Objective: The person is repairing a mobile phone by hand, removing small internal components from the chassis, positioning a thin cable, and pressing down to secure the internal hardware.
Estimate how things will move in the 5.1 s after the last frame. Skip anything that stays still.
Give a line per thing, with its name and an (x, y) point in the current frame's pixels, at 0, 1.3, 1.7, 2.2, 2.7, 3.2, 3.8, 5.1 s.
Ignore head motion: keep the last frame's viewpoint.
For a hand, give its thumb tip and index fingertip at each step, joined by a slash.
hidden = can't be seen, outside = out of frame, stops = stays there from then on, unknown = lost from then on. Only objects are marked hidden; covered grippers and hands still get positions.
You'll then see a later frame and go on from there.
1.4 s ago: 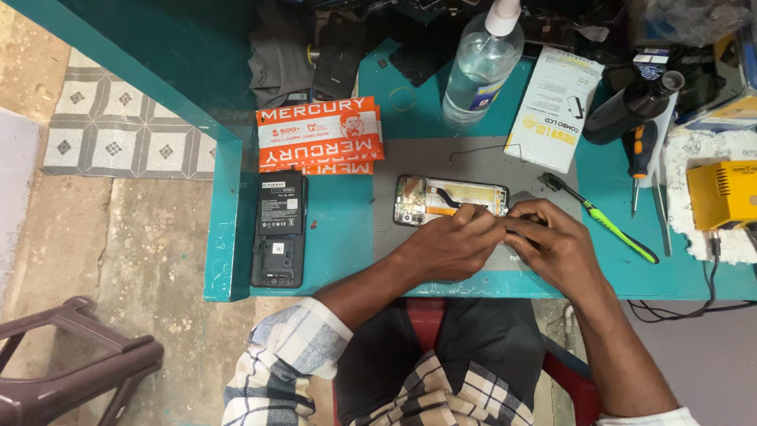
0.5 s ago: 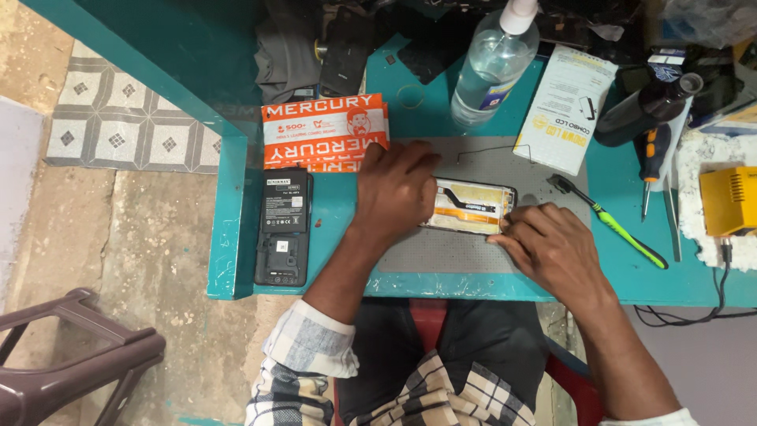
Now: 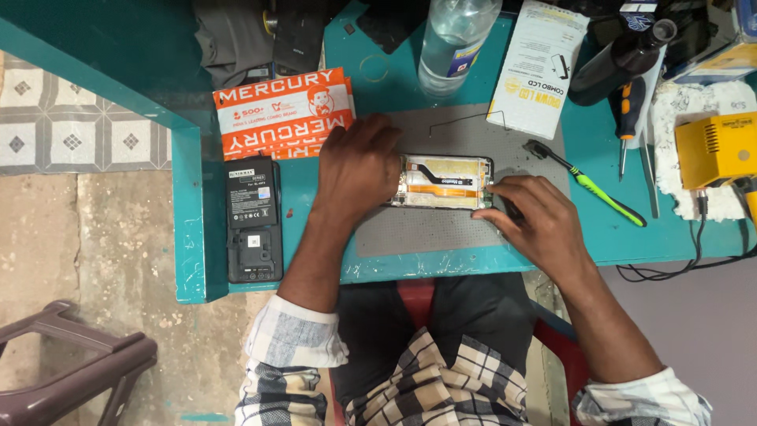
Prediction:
left hand: (390, 156)/(395, 138) (396, 157)/(390, 159) (393, 160)/(391, 158) (393, 161)/(391, 159) (393, 161)/(392, 160) (405, 176)/(388, 161) (390, 217)/(393, 155) (392, 215)/(394, 154)
right hand: (476, 219)/(492, 189) (464, 217)/(485, 201) (459, 216)/(487, 198) (458, 212)/(481, 198) (477, 212)/(483, 201) (487, 207)/(486, 183) (487, 193)/(506, 145) (493, 188)/(501, 172)

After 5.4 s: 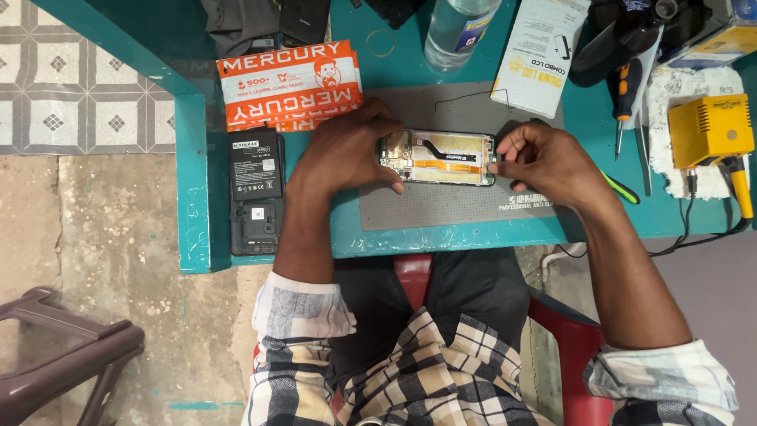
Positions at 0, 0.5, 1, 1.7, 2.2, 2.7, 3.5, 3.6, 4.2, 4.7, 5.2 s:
thin black antenna cable: (472, 95) (472, 95) (472, 95) (472, 95) (462, 90) (460, 85) (459, 97) (458, 97) (462, 103) stops
left hand: (396, 195)/(397, 134) (397, 196)/(398, 132) (403, 187)/(401, 137) (392, 123)/(391, 121) (387, 117)/(391, 112) (390, 118)/(392, 110) (392, 134)/(392, 132) (395, 140)/(396, 135) (401, 147)/(392, 143) (386, 127)/(386, 122) (389, 130)/(386, 127)
right hand: (493, 171)/(502, 158) (499, 169)/(499, 161) (504, 172)/(496, 165) (501, 122)/(497, 109) (481, 90)/(481, 83) (487, 88)/(486, 87) (488, 102)/(489, 99) (488, 101)/(489, 98) (489, 106)/(490, 105) stops

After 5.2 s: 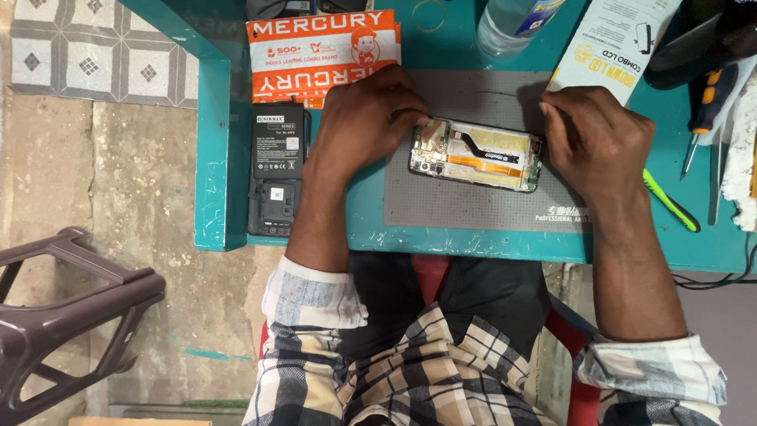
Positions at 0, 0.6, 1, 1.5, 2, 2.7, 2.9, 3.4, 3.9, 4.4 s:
thin black antenna cable: (513, 95) (509, 102) (510, 101) (507, 107) stops
left hand: (423, 116)/(420, 112) (431, 132)/(421, 114) (433, 139)/(426, 124) (430, 136)/(437, 115) (435, 141)/(440, 118) (433, 184)/(435, 121) (435, 187)/(439, 120) (437, 189)/(441, 119) (438, 188)/(441, 118) (443, 184)/(454, 114)

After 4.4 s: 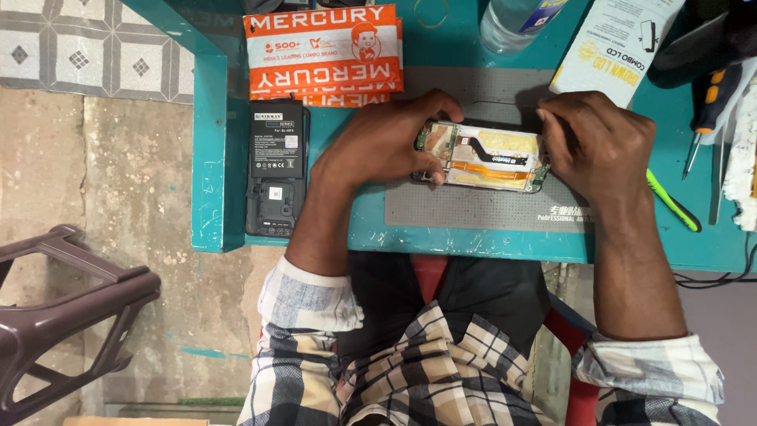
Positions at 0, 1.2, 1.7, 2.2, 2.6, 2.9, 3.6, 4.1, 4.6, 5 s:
thin black antenna cable: (511, 105) (511, 103) (511, 104) (505, 115) stops
left hand: (444, 182)/(456, 110) (442, 135)/(451, 110) (441, 134)/(449, 109) (440, 137)/(449, 111) (440, 137)/(449, 112) (437, 136)/(447, 113) (438, 132)/(448, 115) (439, 135)/(446, 117) (439, 135)/(442, 121) (438, 135)/(442, 122)
right hand: (548, 108)/(550, 111) (550, 109)/(553, 110) (550, 113)/(555, 111) (541, 116)/(547, 119) stops

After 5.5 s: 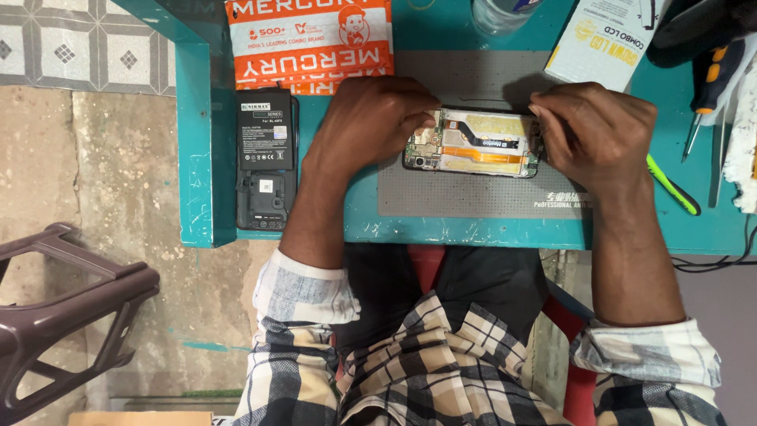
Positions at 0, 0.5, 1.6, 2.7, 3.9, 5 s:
left hand: (429, 121)/(433, 107) (429, 122)/(434, 106) (422, 110)/(440, 95) (420, 107)/(440, 89) (418, 108)/(438, 88) (430, 116)/(439, 88)

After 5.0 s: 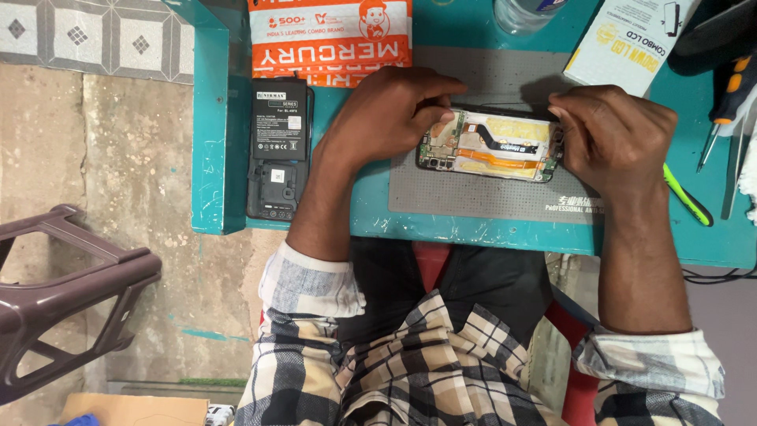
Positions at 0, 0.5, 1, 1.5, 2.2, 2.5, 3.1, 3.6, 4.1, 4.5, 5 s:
thin black antenna cable: (516, 104) (515, 103) (514, 106) (508, 106) (504, 104) (503, 104) (499, 104) (499, 111) stops
left hand: (449, 115)/(459, 88) (450, 114)/(460, 89) (445, 107)/(459, 90) (447, 107)/(460, 92) (449, 109)/(464, 96) (443, 103)/(460, 94) (444, 101)/(462, 86) (446, 104)/(461, 87) (450, 113)/(457, 98) (455, 120)/(458, 104) (459, 122)/(458, 105)
right hand: (554, 101)/(561, 100) (553, 101)/(559, 101) (555, 103)/(557, 103) (551, 105)/(550, 104) (543, 104)/(546, 105) (542, 107)/(542, 102) (541, 115)/(539, 114) (542, 110)/(540, 114) (545, 108)/(533, 104) (540, 112)/(535, 109) (538, 111)/(534, 115)

